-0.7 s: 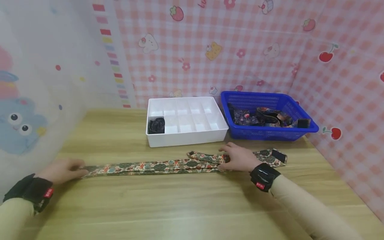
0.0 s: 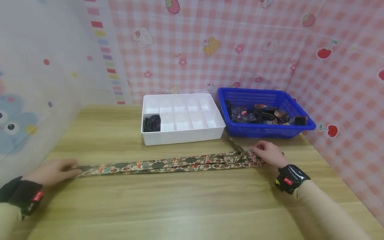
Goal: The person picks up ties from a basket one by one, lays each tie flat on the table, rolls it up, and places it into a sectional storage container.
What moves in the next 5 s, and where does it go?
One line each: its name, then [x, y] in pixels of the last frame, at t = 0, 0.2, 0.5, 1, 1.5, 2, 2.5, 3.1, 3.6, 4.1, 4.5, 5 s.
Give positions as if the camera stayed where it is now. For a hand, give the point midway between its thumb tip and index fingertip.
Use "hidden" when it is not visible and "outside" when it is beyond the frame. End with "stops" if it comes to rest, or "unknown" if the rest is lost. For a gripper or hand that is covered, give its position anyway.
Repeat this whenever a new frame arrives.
beige patterned necktie: [177, 164] [177, 163] [176, 164] [179, 163] [196, 163] [196, 163] [208, 164] [212, 163] [215, 164] [217, 163] [223, 164] [225, 163]
left hand: [85, 169] [84, 170] [84, 170] [84, 169] [105, 165] [103, 159] [110, 150] [122, 157] [122, 163] [128, 156] [140, 155] [143, 165]

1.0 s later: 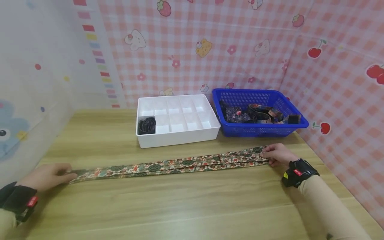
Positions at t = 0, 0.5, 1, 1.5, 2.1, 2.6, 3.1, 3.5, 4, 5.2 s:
beige patterned necktie: [175, 165] [192, 164] [192, 164] [204, 165] [208, 164] [211, 164] [213, 164] [219, 164] [221, 164] [234, 163]
left hand: [78, 173] [100, 169] [98, 163] [105, 153] [117, 161] [118, 167] [123, 159] [136, 158] [138, 168] [164, 157]
right hand: [257, 154] [274, 156] [245, 143] [132, 157] [123, 162] [129, 164] [126, 161] [141, 159] [149, 162] [171, 161]

